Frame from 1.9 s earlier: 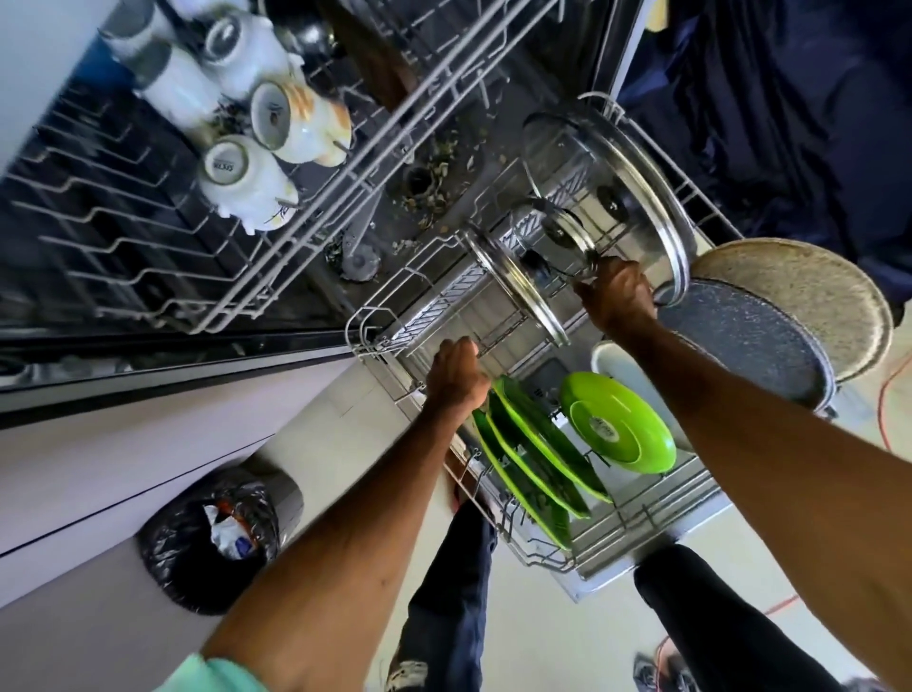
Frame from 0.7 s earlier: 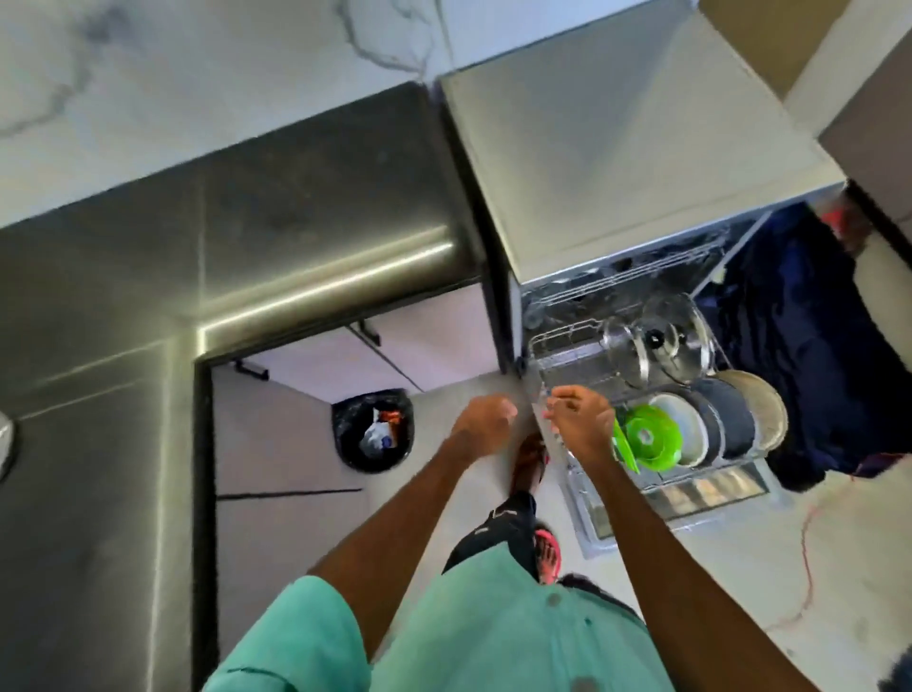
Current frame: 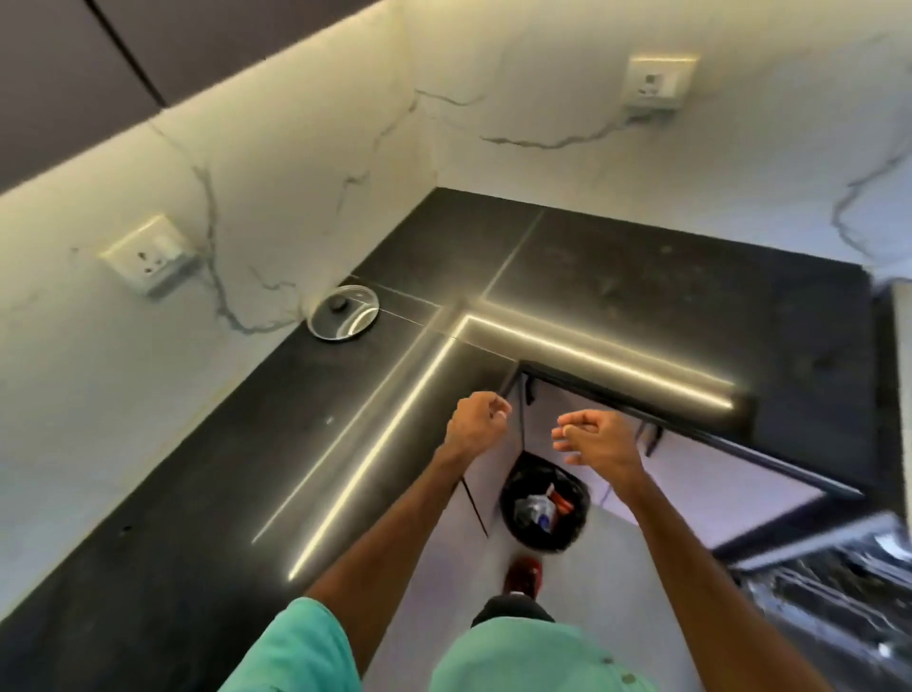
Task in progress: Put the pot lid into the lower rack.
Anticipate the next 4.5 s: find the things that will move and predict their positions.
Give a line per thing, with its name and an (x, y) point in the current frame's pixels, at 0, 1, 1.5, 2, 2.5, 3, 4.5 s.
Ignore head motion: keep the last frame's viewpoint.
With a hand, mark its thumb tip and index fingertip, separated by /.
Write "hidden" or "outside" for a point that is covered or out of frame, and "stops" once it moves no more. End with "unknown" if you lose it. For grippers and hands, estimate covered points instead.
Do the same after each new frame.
small glass pot lid with black knob: (343, 312) (352, 325) (387, 350) (514, 321) (584, 332) (695, 464) outside
left hand: (499, 419)/(509, 416) (350, 317)/(342, 295) (385, 330)/(380, 320) (506, 304)/(501, 290) (551, 329)/(557, 303) (625, 413)/(636, 429) outside
right hand: (567, 432)/(563, 429) (433, 351)/(434, 342) (467, 348)/(465, 345) (536, 346)/(529, 359) (576, 340)/(568, 348) (715, 502)/(734, 494) outside

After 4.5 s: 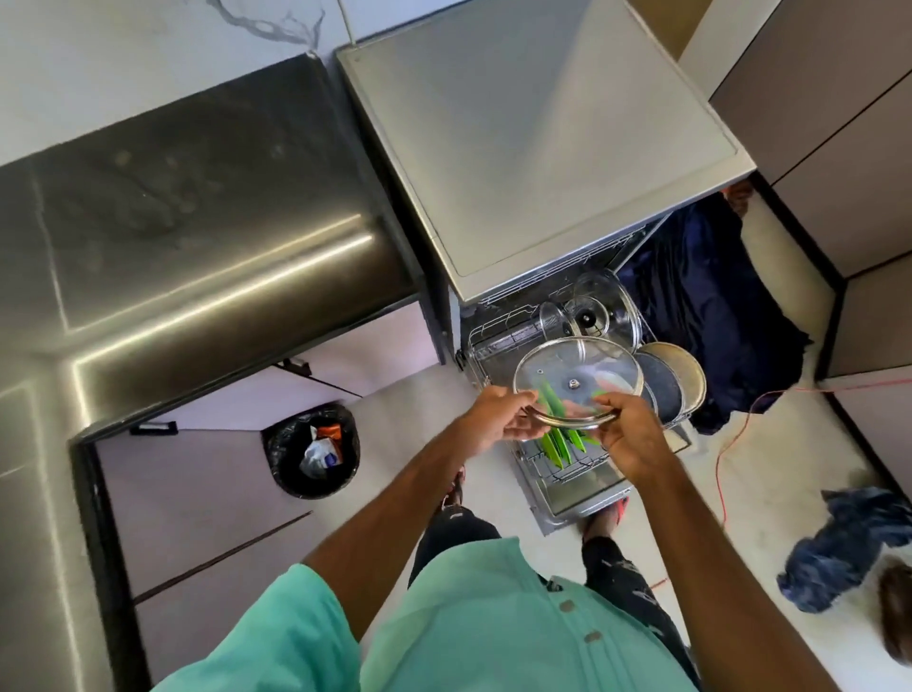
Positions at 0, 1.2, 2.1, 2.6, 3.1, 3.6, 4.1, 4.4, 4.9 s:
small glass pot lid with black knob: (577, 382) (526, 347) (531, 344) (534, 337) (532, 340) (536, 340) (532, 342) stops
left hand: (540, 404)/(537, 411) (516, 344)/(508, 347) (514, 340)/(513, 342) (534, 333)/(527, 335) (529, 340)/(523, 342) (538, 341)/(531, 342) (533, 343)/(524, 347) stops
right hand: (593, 406)/(587, 397) (533, 354)/(526, 354) (539, 360)/(531, 359) (547, 360)/(536, 362) (538, 363)/(534, 366) (541, 364)/(534, 366) (539, 366)/(537, 371) (545, 363)/(546, 371) (537, 370)/(538, 369)

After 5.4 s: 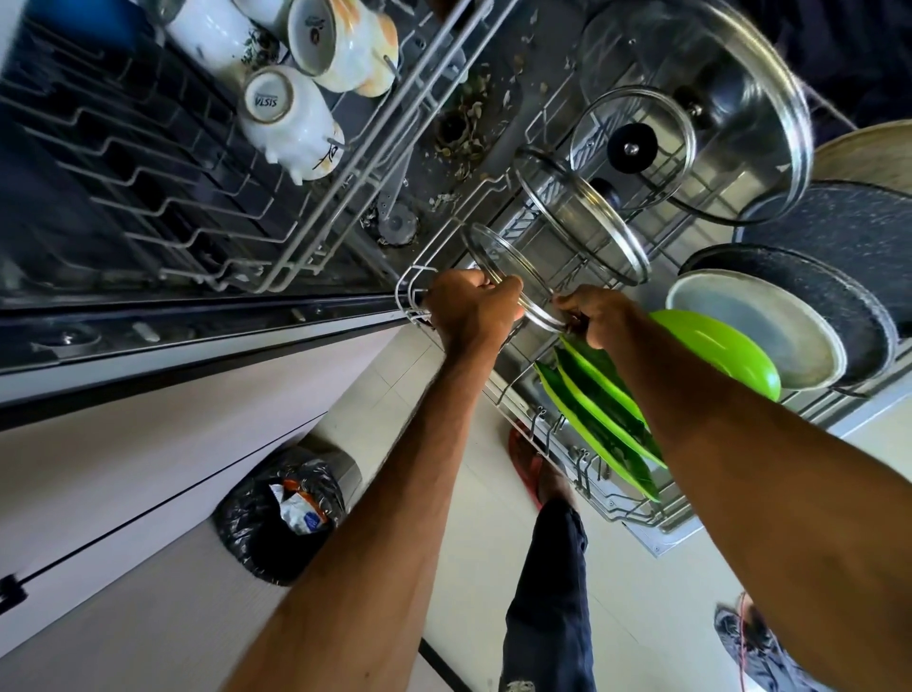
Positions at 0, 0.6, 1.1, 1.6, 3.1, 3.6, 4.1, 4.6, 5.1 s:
small glass pot lid with black knob: (516, 277) (516, 283) (517, 285) (518, 282) (530, 286) (526, 269) (533, 241) stops
left hand: (513, 292)/(504, 297) (495, 278)/(488, 294) (501, 282)/(492, 298) (489, 258)/(483, 283) (539, 282)/(509, 281) (517, 276)/(506, 291) (505, 234)/(487, 244) (500, 244)/(503, 276) (523, 320)/(517, 328)
right hand: (554, 301)/(557, 311) (560, 292)/(595, 297) (563, 297)/(584, 293) (557, 306)/(566, 311) (581, 327)/(581, 335) (577, 312)/(579, 306) (547, 299)/(548, 293) (565, 302)/(566, 298) (605, 341)/(592, 339)

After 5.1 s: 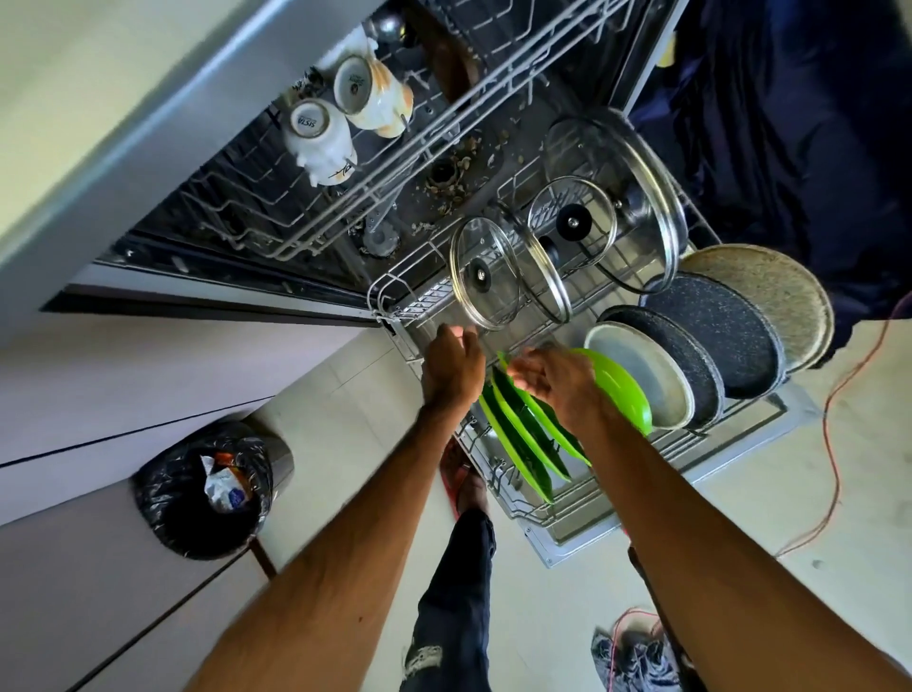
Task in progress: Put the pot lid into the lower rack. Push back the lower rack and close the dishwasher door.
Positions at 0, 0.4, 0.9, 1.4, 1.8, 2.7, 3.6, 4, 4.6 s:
small glass pot lid with black knob: (484, 273) (492, 275) (471, 305) (494, 303) (487, 309) (494, 289) (506, 283) (507, 286) (519, 306)
left hand: (467, 329)/(463, 336) (474, 282)/(452, 294) (457, 306)/(431, 309) (486, 304)/(470, 318) (479, 307)/(466, 325) (487, 283)/(471, 294) (504, 263)/(477, 270) (508, 270)/(492, 299) (519, 407)/(525, 419)
right hand: (527, 358)/(519, 356) (572, 381)/(559, 380) (548, 386)/(536, 385) (535, 381)/(523, 379) (544, 387)/(530, 386) (544, 380)/(530, 378) (545, 371)/(533, 370) (549, 362)/(538, 362) (621, 406)/(610, 409)

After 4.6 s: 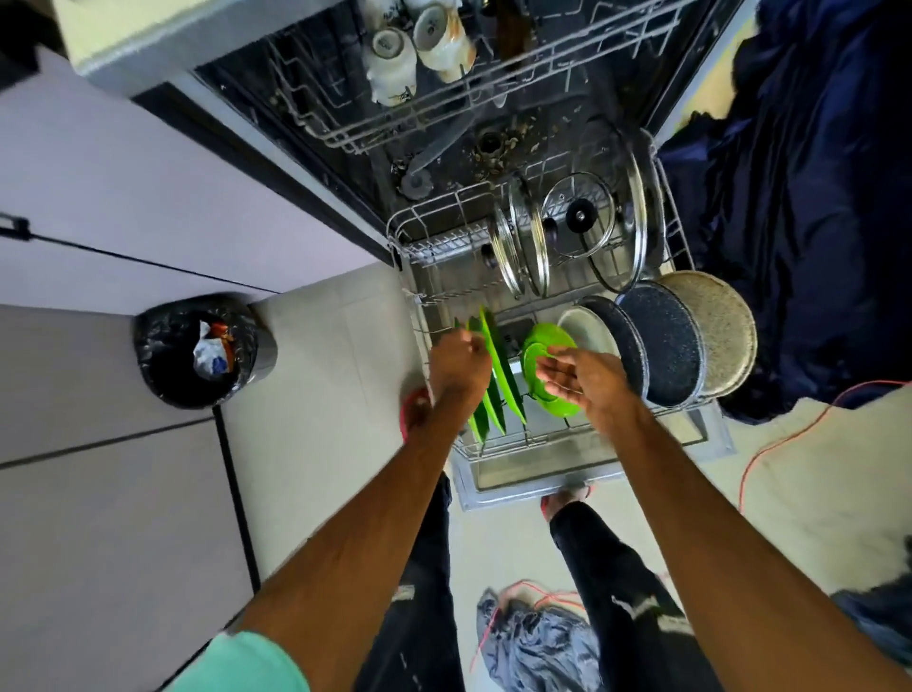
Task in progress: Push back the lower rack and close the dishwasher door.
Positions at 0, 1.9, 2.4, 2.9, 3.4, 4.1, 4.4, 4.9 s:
lower wire dishwasher rack: (549, 304) (514, 174) (499, 127) (494, 119) (496, 139) stops
stainless steel dishwasher door: (570, 392) (570, 392) (570, 392) (570, 392) (570, 392) (570, 392) (570, 392) (562, 364)
right hand: (555, 356)/(545, 354) (567, 236)/(565, 236) (548, 174)/(547, 176) (543, 171)/(539, 167) (551, 233)/(537, 245) (631, 481)/(612, 482) (657, 518)/(635, 522) (656, 486)/(615, 484)

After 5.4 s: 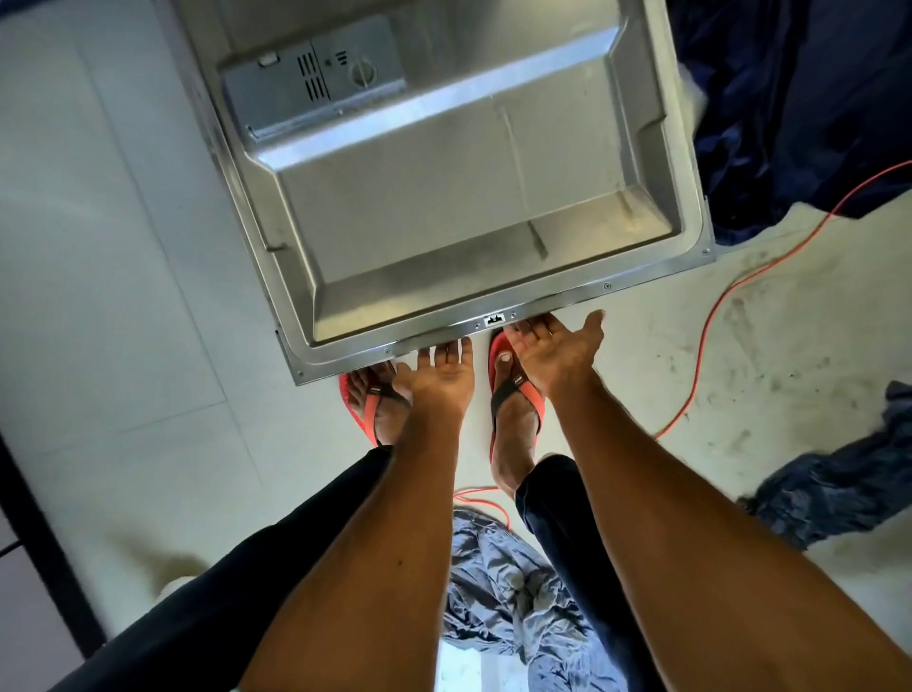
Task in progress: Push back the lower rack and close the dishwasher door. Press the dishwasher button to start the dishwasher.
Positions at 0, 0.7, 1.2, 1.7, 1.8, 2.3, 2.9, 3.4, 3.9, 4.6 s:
stainless steel dishwasher door: (449, 128) outside hidden hidden hidden hidden hidden hidden hidden hidden
left hand: (400, 352)/(435, 332) (243, 334)/(317, 270) unknown
right hand: (589, 306)/(532, 308) (760, 197)/(618, 193) unknown

